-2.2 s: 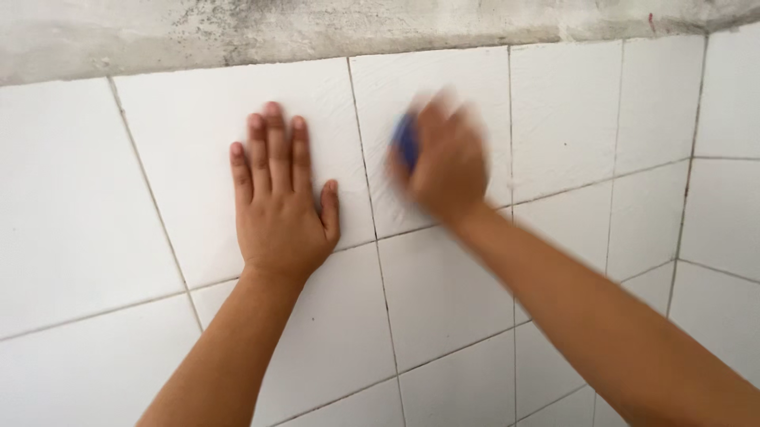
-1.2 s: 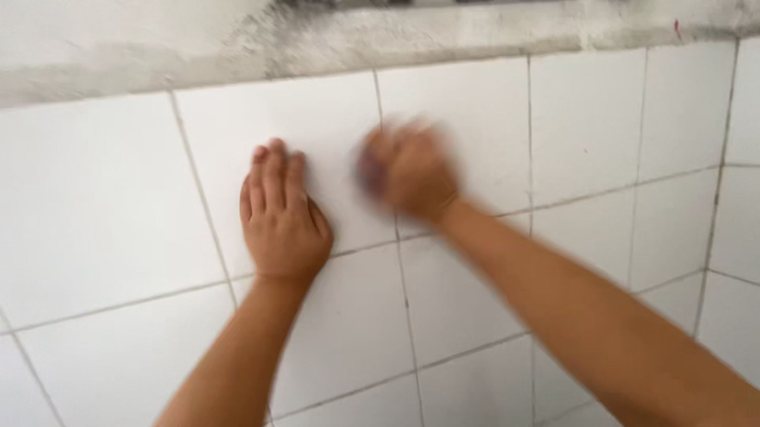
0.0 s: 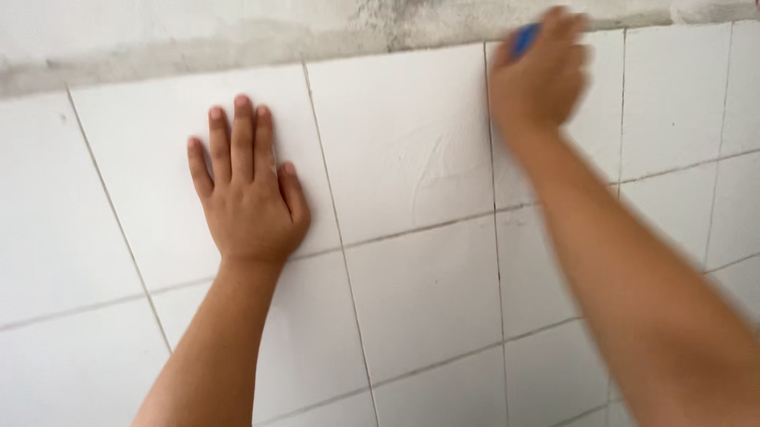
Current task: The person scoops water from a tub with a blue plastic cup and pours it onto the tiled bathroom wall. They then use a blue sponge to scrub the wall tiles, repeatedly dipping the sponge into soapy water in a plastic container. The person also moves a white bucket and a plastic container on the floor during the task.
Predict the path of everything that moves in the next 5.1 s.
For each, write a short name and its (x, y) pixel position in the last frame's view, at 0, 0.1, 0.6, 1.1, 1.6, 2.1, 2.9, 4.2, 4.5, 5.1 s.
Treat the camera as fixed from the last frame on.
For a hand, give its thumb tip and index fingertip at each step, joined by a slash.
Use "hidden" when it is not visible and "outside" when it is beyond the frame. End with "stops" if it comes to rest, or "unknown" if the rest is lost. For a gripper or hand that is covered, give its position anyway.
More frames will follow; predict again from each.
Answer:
blue scrub brush: (527, 43) (398, 116) (419, 110) (321, 221) (408, 255) (423, 274) (582, 190) (601, 205) (738, 168) (700, 183)
left hand: (281, 165)/(261, 109) (287, 161)/(268, 104) (296, 185)/(290, 126) (267, 176)/(260, 112) (276, 161)/(249, 115) (311, 178)/(301, 124) (426, 228)/(416, 180) (553, 210)/(552, 162) (572, 219)/(567, 172) (587, 227)/(588, 179)
right hand: (484, 45)/(533, 9) (395, 109)/(424, 82) (416, 101)/(446, 64) (301, 213)/(304, 191) (358, 288)/(366, 274) (376, 293)/(382, 275) (555, 154)/(583, 148) (608, 191)/(623, 188) (703, 158)/(726, 159) (695, 171)/(711, 167)

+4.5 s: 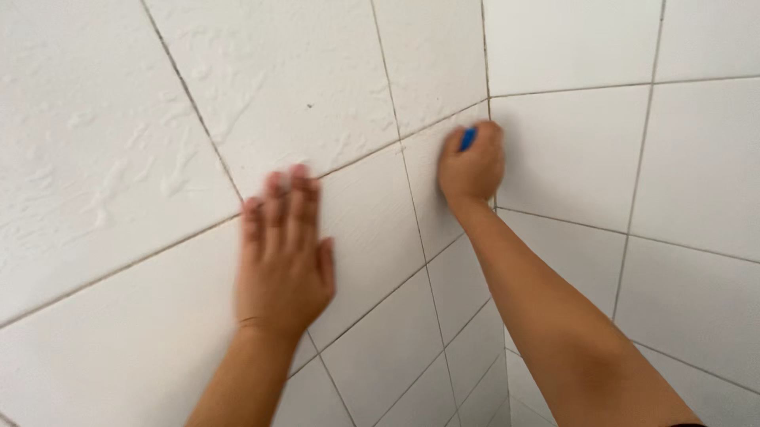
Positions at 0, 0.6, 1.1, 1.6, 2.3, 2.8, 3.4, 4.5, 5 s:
blue scrub brush: (468, 140) (444, 159) (434, 128) (441, 117) (332, 303) (193, 356) (59, 284) (60, 251) (228, 187)
left hand: (324, 235)/(305, 176) (345, 238)/(334, 179) (361, 234)/(352, 178) (380, 236)/(379, 184) (132, 315)/(92, 252) (14, 421)/outside outside outside outside
right hand: (441, 133)/(459, 132) (437, 147)/(449, 141) (422, 130)/(436, 128) (421, 120)/(438, 114) (340, 249)/(345, 231) (112, 342)/(122, 311) outside (18, 277)/(28, 264) (185, 203)/(205, 203)

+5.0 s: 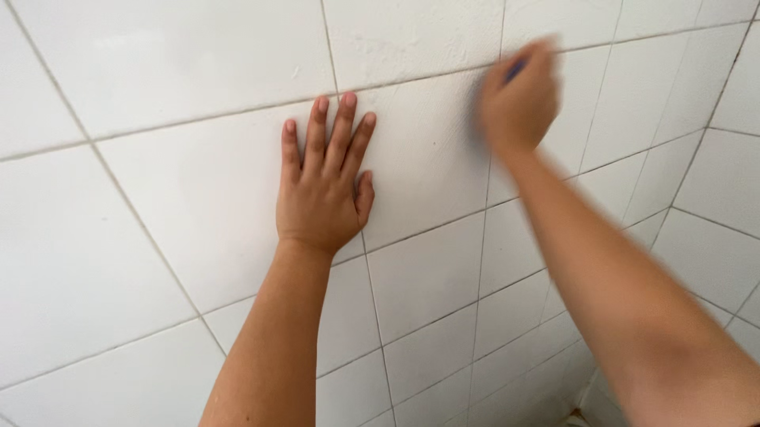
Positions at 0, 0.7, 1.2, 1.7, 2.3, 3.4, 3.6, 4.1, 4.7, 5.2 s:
blue scrub brush: (513, 72) (436, 217) (453, 196) (519, 188) (642, 150) (544, 257) (563, 247) (527, 165) (424, 122) (395, 195)
left hand: (363, 167)/(367, 108) (372, 222)/(379, 168) (407, 199)/(385, 151) (488, 176)/(492, 132) (496, 198)/(500, 155) (444, 237)/(463, 200) (362, 257)/(378, 219) (305, 267)/(304, 227) (305, 274)/(310, 236) (306, 272)/(313, 234)
right hand: (479, 79)/(487, 83) (486, 155)/(493, 156) (441, 163)/(455, 149) (532, 171)/(535, 174) (632, 141)/(636, 146) (567, 235)/(583, 249) (561, 233)/(569, 251) (486, 164)/(501, 168) (394, 152)/(423, 133) (369, 217)/(387, 207)

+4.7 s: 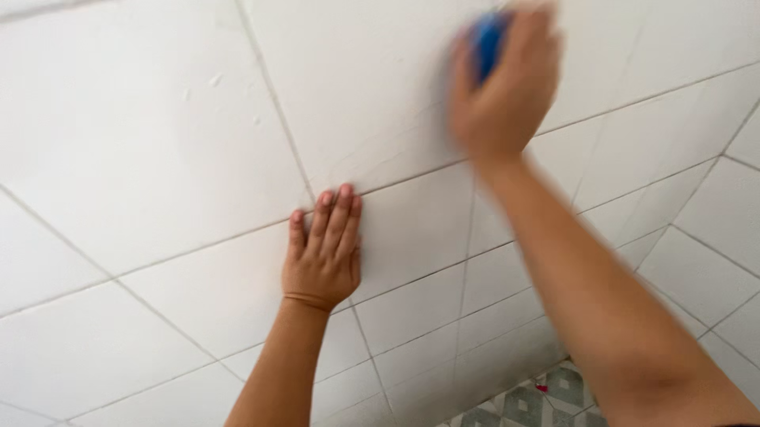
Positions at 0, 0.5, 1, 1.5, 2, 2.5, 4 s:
blue scrub brush: (489, 45) (447, 141) (449, 198) (392, 188) (375, 201) (453, 195) (570, 190)
left hand: (348, 233)/(352, 192) (350, 231)/(355, 189) (353, 230)/(357, 193) (318, 223)/(311, 191) (328, 221)/(325, 180) (401, 209)/(386, 169) (484, 222)/(504, 187)
right hand: (450, 87)/(487, 60) (416, 168)/(438, 156) (430, 193)/(443, 193) (375, 178)/(395, 171) (365, 185)/(383, 176) (460, 168)/(474, 166) (582, 174)/(586, 177)

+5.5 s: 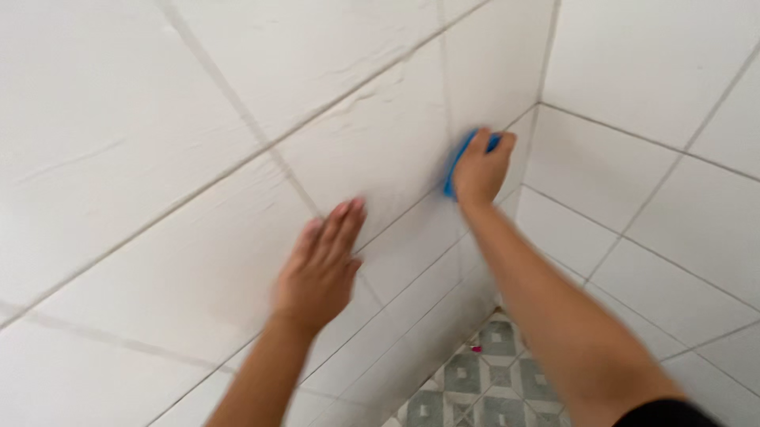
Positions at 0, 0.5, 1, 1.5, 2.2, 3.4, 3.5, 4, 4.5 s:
blue scrub brush: (470, 161) (400, 166) (311, 177) (163, 219) (170, 325) outside outside outside outside
left hand: (357, 258)/(357, 212) (184, 346)/(148, 301) (157, 360)/(116, 312) (180, 358)/(122, 319) (185, 357)/(131, 313) outside/(486, 424) outside outside outside
right hand: (469, 137)/(473, 145) (395, 156)/(399, 163) (289, 190)/(311, 183) (145, 240)/(165, 223) (146, 310)/(161, 288) outside outside outside outside

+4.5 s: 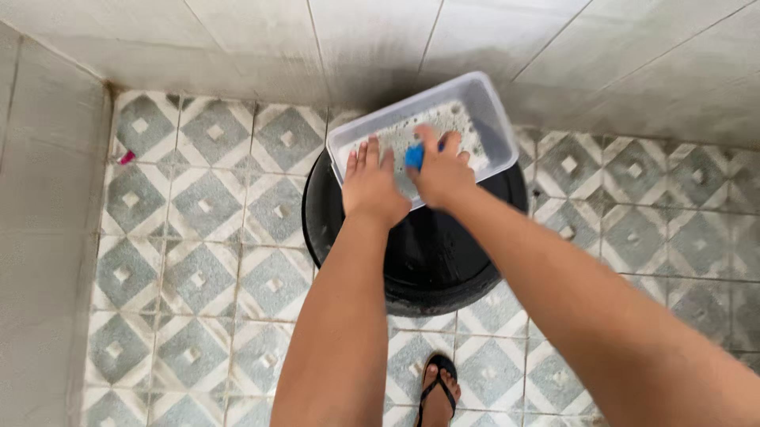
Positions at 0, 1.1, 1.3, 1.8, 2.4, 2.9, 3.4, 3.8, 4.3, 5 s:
blue scrub brush: (422, 155) (452, 139) (434, 138) (437, 161) (478, 108) outside hidden hidden hidden hidden
clear rectangular plastic container: (422, 142) (447, 142) (457, 136) (468, 134) (491, 132) hidden hidden hidden hidden hidden
left hand: (400, 199)/(387, 145) (395, 186)/(389, 146) (401, 173)/(400, 132) (410, 180)/(377, 147) (305, 167)/(276, 115) unknown
right hand: (408, 174)/(424, 131) (430, 141)/(482, 129) (417, 146)/(458, 129) (421, 166)/(456, 139) (458, 93)/(484, 82) outside unknown

